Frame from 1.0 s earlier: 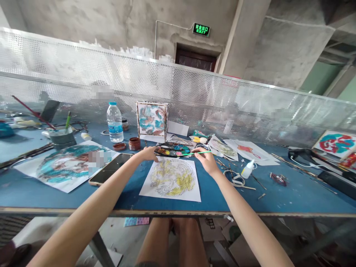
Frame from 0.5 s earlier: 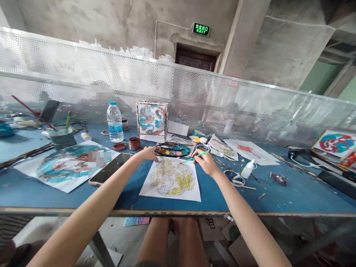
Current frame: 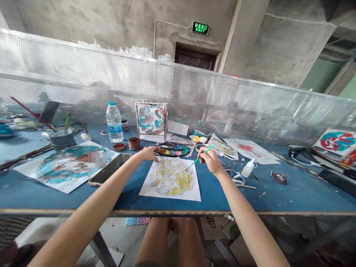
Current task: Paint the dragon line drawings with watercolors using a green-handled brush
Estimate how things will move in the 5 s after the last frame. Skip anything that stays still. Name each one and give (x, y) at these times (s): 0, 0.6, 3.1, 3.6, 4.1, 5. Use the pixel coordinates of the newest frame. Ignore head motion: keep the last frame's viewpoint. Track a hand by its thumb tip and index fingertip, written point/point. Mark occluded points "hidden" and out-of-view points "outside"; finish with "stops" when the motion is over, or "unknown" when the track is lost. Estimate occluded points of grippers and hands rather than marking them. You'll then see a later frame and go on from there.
green-handled paintbrush: (199, 158) (196, 156) (175, 158) (190, 133) (187, 138) (182, 148)
paper sheet with dark teal painting and blank back: hidden hidden (140, 146) (158, 134) (207, 136) (203, 140)
left hand: (157, 161)/(158, 148) (157, 162)/(157, 149) (163, 155)/(166, 154) (166, 160)/(164, 147) (164, 157)/(163, 151) (158, 162)/(158, 149)
right hand: (200, 154)/(198, 158) (195, 156)/(193, 158) (175, 163)/(170, 159) (185, 137)/(184, 135) (223, 142)/(226, 140) (179, 147)/(175, 148)

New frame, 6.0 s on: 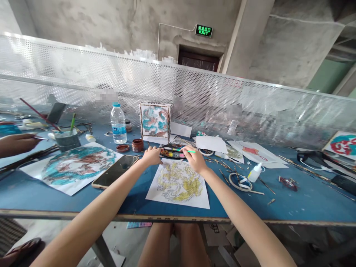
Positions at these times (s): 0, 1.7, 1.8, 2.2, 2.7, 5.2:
green-handled paintbrush: (186, 151) (211, 142) (215, 141) (202, 141) (192, 141) (210, 142)
paper sheet with dark teal painting and blank back: (211, 144) (211, 144) (211, 144) (210, 143) (212, 144) (220, 145)
right hand: (184, 149)/(180, 152) (213, 138)/(210, 142) (216, 136)/(211, 141) (196, 152)/(198, 154) (194, 143)/(197, 145) (211, 138)/(206, 142)

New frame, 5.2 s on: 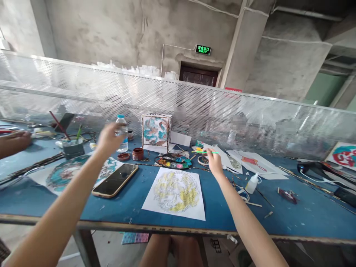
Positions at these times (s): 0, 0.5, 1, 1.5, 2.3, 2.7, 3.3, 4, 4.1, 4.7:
green-handled paintbrush: (207, 152) (199, 158) (189, 163) (191, 162) (191, 161) (190, 161) (189, 162) (194, 161) (191, 161) (195, 162)
left hand: (130, 134)/(129, 128) (149, 150)/(153, 150) (155, 159)/(155, 157) (157, 162)/(162, 161) (157, 165)/(163, 162) (157, 162)/(160, 161) stops
right hand: (207, 148)/(203, 152) (197, 155)/(196, 161) (188, 161)/(186, 165) (189, 161)/(188, 166) (190, 160)/(188, 162) (189, 160)/(187, 163) (189, 160)/(187, 164) (192, 158)/(191, 162) (190, 160)/(189, 163) (192, 160)/(191, 165)

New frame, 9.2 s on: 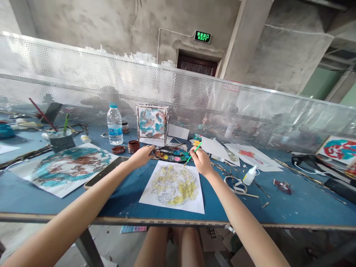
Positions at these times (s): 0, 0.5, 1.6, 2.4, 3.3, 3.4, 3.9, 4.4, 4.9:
green-handled paintbrush: (193, 154) (193, 153) (55, 118) (64, 119) (100, 125) (131, 128) (206, 144) (195, 151) (196, 150)
watercolor palette: (171, 154) (171, 154) (170, 156) (170, 155) (162, 156) (162, 156) (169, 154) stops
left hand: (154, 155)/(156, 154) (156, 157)/(156, 157) (156, 158)/(157, 162) (154, 159)/(159, 160) unknown
right hand: (191, 151)/(190, 155) (191, 150)/(190, 153) (64, 110)/(62, 113) (60, 112)/(62, 116) (107, 123)/(103, 125) (135, 125)/(133, 128) (204, 144)/(205, 145) (195, 152)/(193, 152) (197, 150)/(196, 150)

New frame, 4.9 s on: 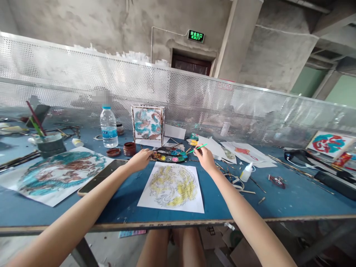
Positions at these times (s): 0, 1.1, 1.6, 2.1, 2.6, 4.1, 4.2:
left hand: (151, 157)/(154, 157) (155, 161)/(152, 162) (154, 164)/(151, 162) (154, 162)/(153, 162) (154, 164)/(152, 162) (156, 161)/(152, 163) (156, 161)/(152, 163)

